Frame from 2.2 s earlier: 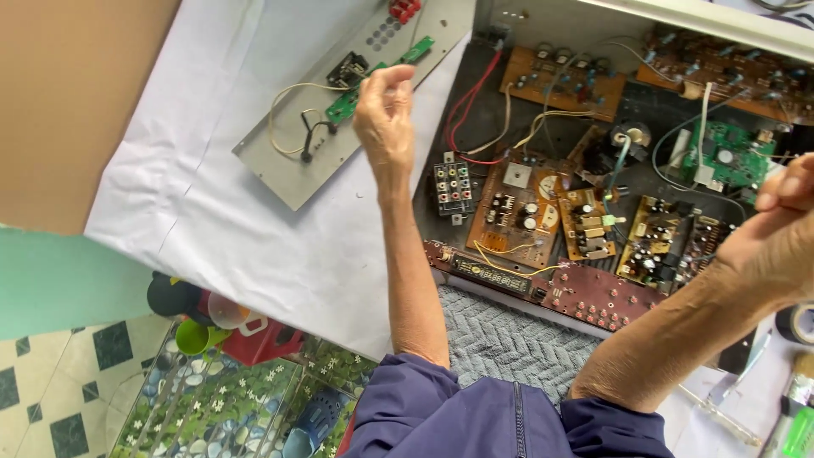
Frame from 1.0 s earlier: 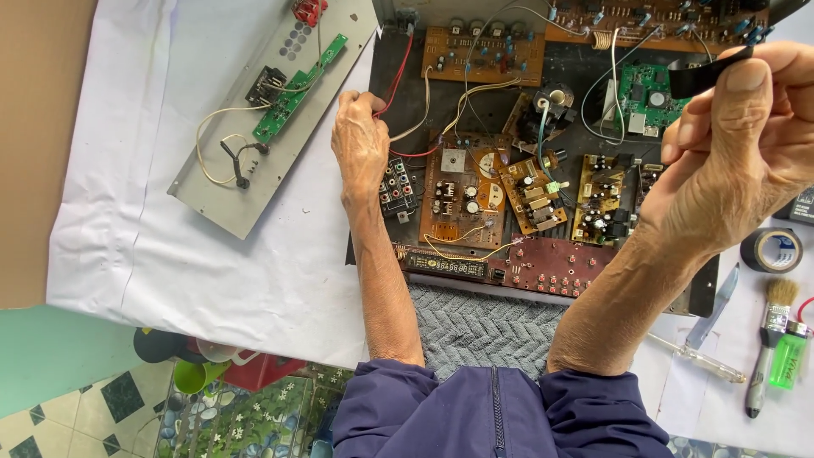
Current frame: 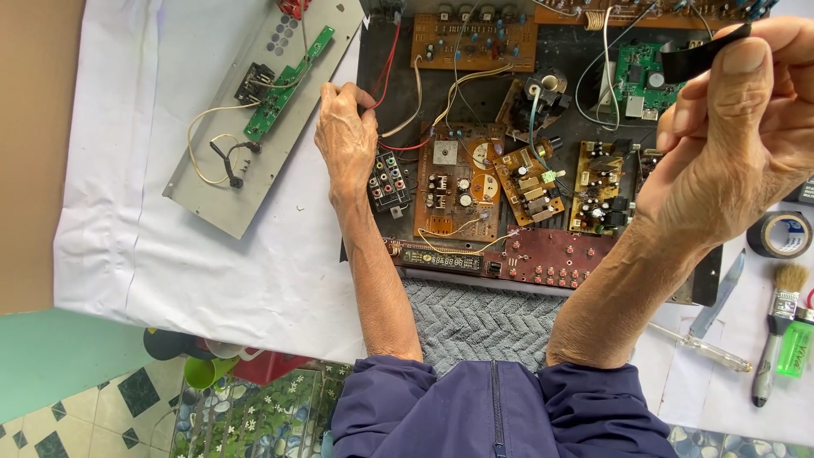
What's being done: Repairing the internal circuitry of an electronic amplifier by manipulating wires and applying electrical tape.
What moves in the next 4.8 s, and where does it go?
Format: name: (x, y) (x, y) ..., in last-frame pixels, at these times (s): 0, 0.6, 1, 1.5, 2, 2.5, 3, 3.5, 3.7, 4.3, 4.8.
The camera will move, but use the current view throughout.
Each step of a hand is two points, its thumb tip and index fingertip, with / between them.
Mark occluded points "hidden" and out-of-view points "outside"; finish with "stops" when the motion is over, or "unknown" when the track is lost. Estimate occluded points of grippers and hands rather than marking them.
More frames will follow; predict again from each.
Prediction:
strip of black electrical tape: (697, 59) (697, 55) (692, 56) (691, 56) (684, 62) (681, 62) (674, 59) (649, 63) (569, 74) (428, 91) (456, 83)
cream wire with spliced end: (417, 107) (417, 107) (417, 107) (417, 107) (417, 107) (424, 95) (426, 96) (428, 89) (427, 90) (418, 82) (420, 97)
left hand: (362, 116)/(368, 106) (373, 98)/(373, 111) (374, 113)/(372, 106) (423, 150)/(415, 146) (416, 145)/(412, 145) (418, 118)/(417, 121) (410, 109)/(413, 111) (448, 129)/(434, 123) (432, 120)/(429, 126) (429, 103)/(429, 102) (413, 105)/(428, 98)
right hand: (750, 51)/(738, 50) (749, 53)/(724, 48) (744, 53)/(725, 45) (741, 56)/(729, 38) (734, 57)/(716, 47) (732, 54)/(717, 57) (723, 42)/(719, 50) (686, 42)/(685, 53) (590, 48)/(591, 61) (443, 76)/(441, 82) (476, 66)/(467, 73)

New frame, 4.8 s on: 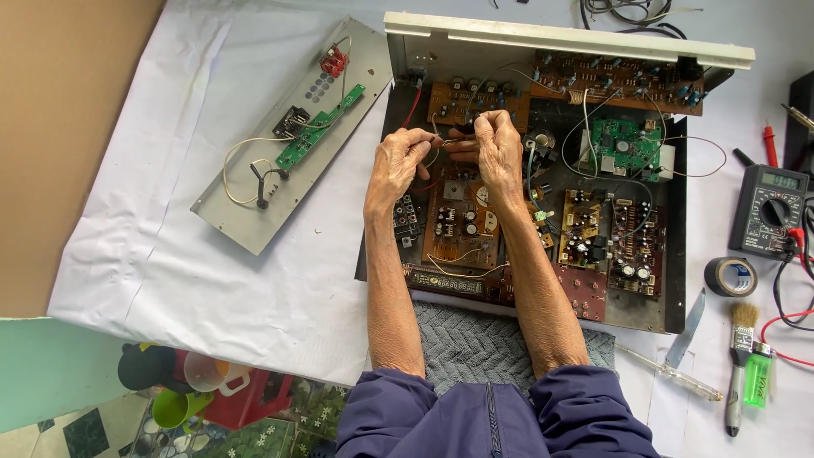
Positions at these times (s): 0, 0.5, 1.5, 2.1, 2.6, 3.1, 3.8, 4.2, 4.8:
strip of black electrical tape: (466, 130) (462, 131) (452, 135) (448, 135) (453, 137) stops
left hand: (428, 144)/(441, 141) (436, 154)/(436, 148) (432, 152)/(433, 146) (445, 153)/(449, 144) (438, 156)/(439, 145) (436, 153)/(437, 148) (440, 153)/(439, 152) (435, 148)/(437, 146) (433, 150)/(436, 147)
right hand: (482, 117)/(474, 123) (476, 120)/(468, 128) (463, 124)/(461, 131) (459, 130)/(458, 134) (461, 125)/(459, 130) (458, 124)/(457, 129) (464, 118)/(458, 133) stops

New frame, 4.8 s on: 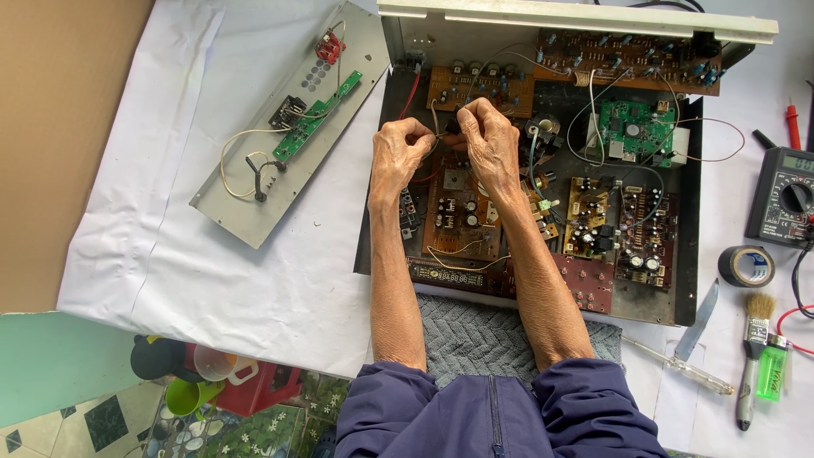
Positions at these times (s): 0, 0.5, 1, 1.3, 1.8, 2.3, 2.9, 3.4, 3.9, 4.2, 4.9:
right hand: (460, 108)/(455, 125) (459, 107)/(459, 112) (454, 110)/(450, 115) (446, 114)/(443, 119) (445, 113)/(443, 119) (443, 116)/(442, 123) (454, 119)/(458, 111) (444, 141)/(454, 132) (449, 135)/(452, 127) stops

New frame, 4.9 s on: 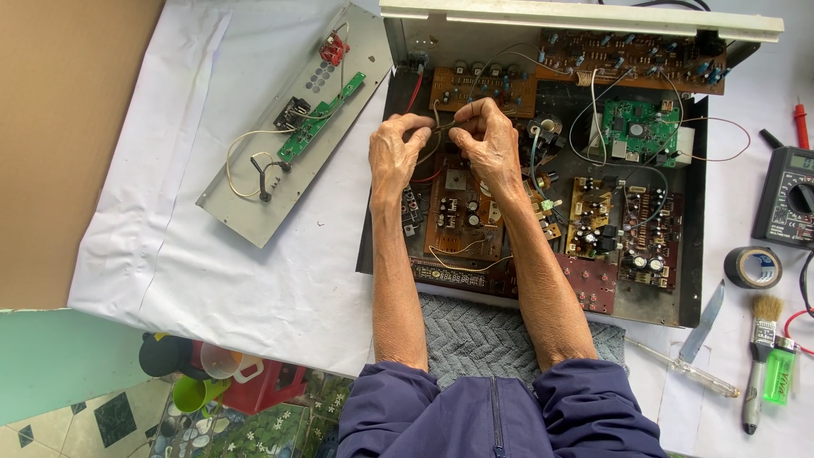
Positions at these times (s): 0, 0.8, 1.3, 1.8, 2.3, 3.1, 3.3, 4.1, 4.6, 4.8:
strip of black electrical tape: (445, 135) (440, 129) (429, 121) (434, 123) (462, 129) (459, 129) (458, 130) (462, 122) stops
cream wire with spliced end: (438, 121) (434, 111) (429, 150) (427, 153) (437, 130) (439, 122) (437, 117) (440, 123) stops
left hand: (429, 130)/(434, 123) (443, 121)/(440, 128) (423, 102)/(425, 109) (424, 103)/(424, 107) (433, 119)/(427, 107) (441, 132)/(442, 128) (443, 135)/(446, 130) (440, 136)/(439, 136) (436, 147)/(435, 144) (430, 140)/(430, 139)
right hand: (456, 133)/(459, 117) (442, 125)/(448, 111) (455, 111)/(449, 97) (442, 124)/(442, 115) (466, 117)/(466, 110) (471, 137)/(463, 129) (470, 138)/(463, 130) (470, 119)/(465, 116) stops

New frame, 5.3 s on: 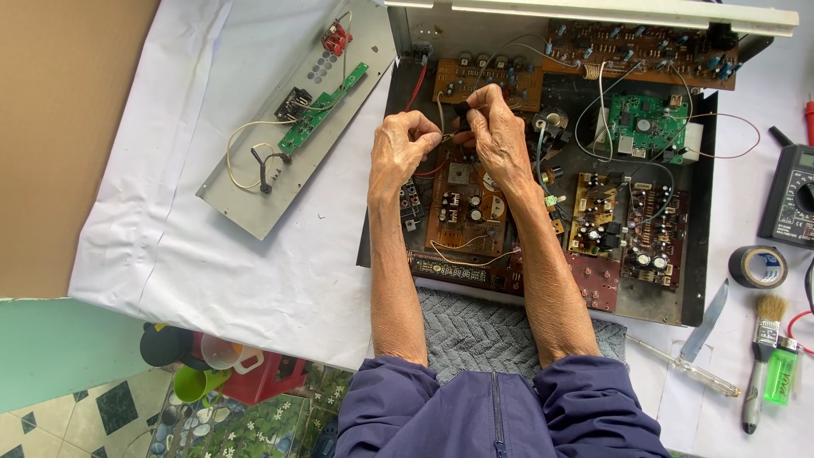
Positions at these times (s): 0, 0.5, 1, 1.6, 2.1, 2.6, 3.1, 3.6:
strip of black electrical tape: (460, 116) (461, 115) (457, 115) (456, 115) (455, 116) (455, 114) (456, 114) (450, 137)
left hand: (441, 139)/(441, 137) (437, 138)/(440, 128) (431, 129)/(436, 124) (433, 126)/(437, 123) (434, 129)/(436, 126) (432, 126)/(434, 122) stops
right hand: (472, 109)/(468, 107) (471, 110)/(467, 107) (466, 110)/(463, 108) (465, 109)/(462, 108) (463, 111)/(461, 108) (462, 110)/(460, 107) (464, 112)/(461, 109) (465, 139)/(454, 133)

